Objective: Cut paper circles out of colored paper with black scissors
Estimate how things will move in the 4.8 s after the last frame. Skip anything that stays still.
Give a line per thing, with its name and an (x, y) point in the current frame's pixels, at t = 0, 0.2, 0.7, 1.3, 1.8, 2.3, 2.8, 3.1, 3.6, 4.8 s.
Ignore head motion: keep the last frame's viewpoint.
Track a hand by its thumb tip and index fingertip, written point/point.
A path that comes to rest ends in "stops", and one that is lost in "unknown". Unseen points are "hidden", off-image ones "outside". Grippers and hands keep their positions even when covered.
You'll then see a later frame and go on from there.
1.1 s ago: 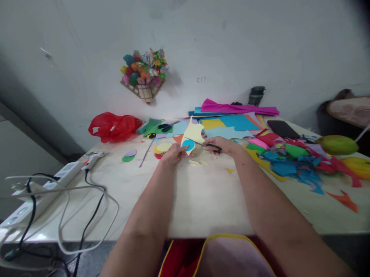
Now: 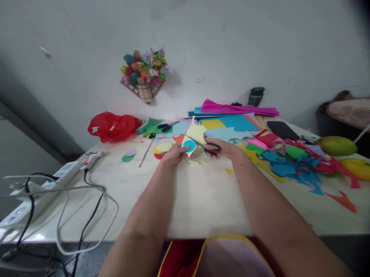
black scissors: (204, 145) (204, 145) (203, 144) (202, 144) (203, 143) (207, 136) (201, 135) (201, 134) (201, 139) (191, 147)
pale yellow paper with blue circle template: (191, 143) (191, 143) (190, 143) (191, 146) (186, 142) (183, 139) (189, 139) (191, 143) (191, 148) (179, 139)
left hand: (191, 147)/(189, 150) (192, 147)/(189, 150) (191, 147)/(188, 149) (193, 149)/(190, 150) (188, 140)/(185, 142) (186, 137)/(183, 139) (191, 139)/(189, 139) (192, 141)/(189, 141) (193, 144)/(190, 145) (179, 133)/(177, 139)
right hand: (200, 144)/(204, 147) (200, 146)/(205, 147) (201, 136)/(207, 143) (199, 145)/(199, 143) (197, 144)/(204, 149) (199, 136)/(205, 137) (192, 140)/(198, 135) (194, 141)/(198, 135) (196, 145)/(197, 138) (183, 145)/(188, 150)

